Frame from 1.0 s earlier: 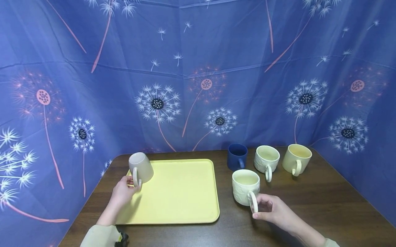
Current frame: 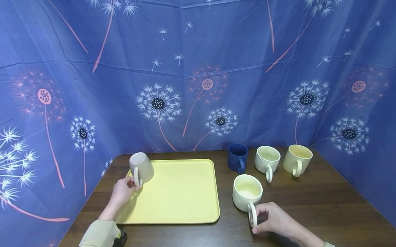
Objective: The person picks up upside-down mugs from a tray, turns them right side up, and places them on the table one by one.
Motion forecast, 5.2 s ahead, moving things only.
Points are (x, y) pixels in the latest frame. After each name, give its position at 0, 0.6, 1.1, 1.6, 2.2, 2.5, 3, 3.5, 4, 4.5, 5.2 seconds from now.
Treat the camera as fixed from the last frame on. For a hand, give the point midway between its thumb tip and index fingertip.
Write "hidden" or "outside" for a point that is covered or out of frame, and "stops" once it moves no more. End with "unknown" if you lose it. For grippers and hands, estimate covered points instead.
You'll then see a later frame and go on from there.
tall gray-beige mug: (142, 167) (142, 168) (143, 167) (144, 166) (148, 169) (155, 169) (166, 171) (179, 174) (194, 177) (207, 184) (218, 196)
left hand: (139, 188) (141, 187) (143, 184) (143, 181) (146, 181) (153, 180) (164, 183) (176, 187) (189, 193) (201, 198) (211, 208)
right hand: (257, 230) (257, 229) (257, 224) (263, 217) (265, 205) (261, 197) (252, 189) (236, 187) (221, 186) (216, 185) (218, 190)

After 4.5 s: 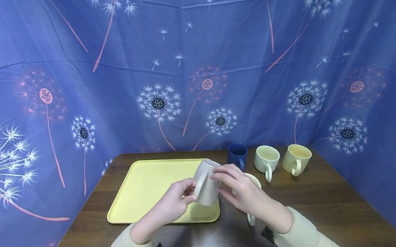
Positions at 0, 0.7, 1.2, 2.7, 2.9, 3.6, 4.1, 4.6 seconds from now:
tall gray-beige mug: (207, 183) (218, 195) (221, 205) (222, 210) (221, 209) (220, 209) (216, 209) (213, 212)
left hand: (201, 197) (211, 207) (214, 211) (219, 197) (219, 198) (219, 196) (219, 195) (220, 198)
right hand: (216, 184) (218, 189) (221, 195) (231, 200) (232, 200) (232, 200) (231, 202) (227, 208)

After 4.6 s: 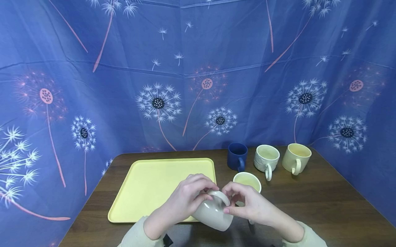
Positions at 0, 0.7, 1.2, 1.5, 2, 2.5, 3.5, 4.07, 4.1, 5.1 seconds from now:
tall gray-beige mug: (213, 211) (212, 214) (211, 216) (213, 213) (215, 204) (224, 193) (251, 176) (269, 171) (270, 171) (284, 181)
left hand: (220, 197) (221, 198) (221, 199) (222, 198) (218, 189) (207, 190) (191, 199) (186, 203) stops
right hand: (227, 206) (224, 208) (224, 212) (225, 212) (230, 208) (242, 200) (272, 190) (289, 187) (290, 187) (297, 199)

